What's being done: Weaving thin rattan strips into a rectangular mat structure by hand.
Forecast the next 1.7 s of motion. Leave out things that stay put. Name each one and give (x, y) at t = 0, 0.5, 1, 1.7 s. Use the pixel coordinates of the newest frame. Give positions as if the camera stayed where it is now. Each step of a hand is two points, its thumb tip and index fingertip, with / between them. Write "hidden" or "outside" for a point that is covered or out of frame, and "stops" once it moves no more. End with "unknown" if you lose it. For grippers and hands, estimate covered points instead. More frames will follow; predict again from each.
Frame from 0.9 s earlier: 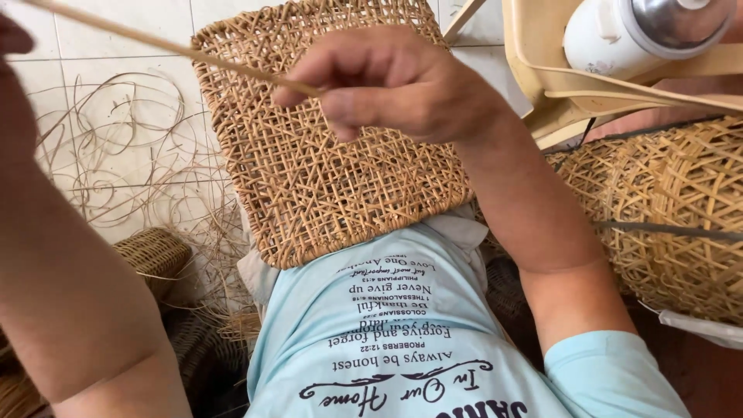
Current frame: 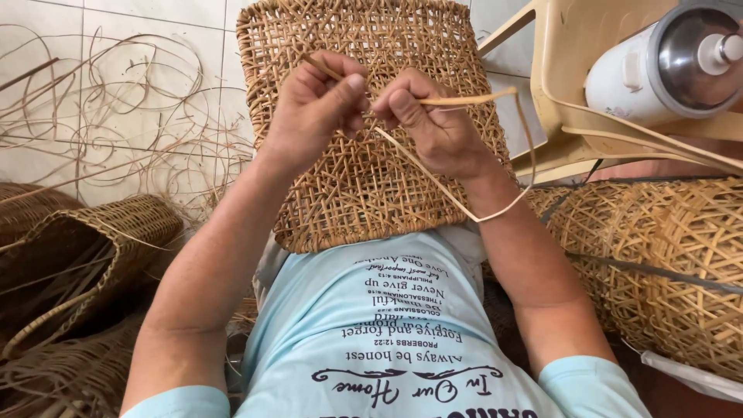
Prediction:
thin rattan strip: (514, 92) (549, 43) (525, 72) (384, 191)
left hand: (354, 77)/(360, 73) (333, 78)/(348, 79) (366, 141)/(367, 107) (392, 191)/(387, 184)
right hand: (397, 98)/(383, 115) (402, 92)/(387, 83) (418, 83)/(405, 83) (408, 109)/(387, 106)

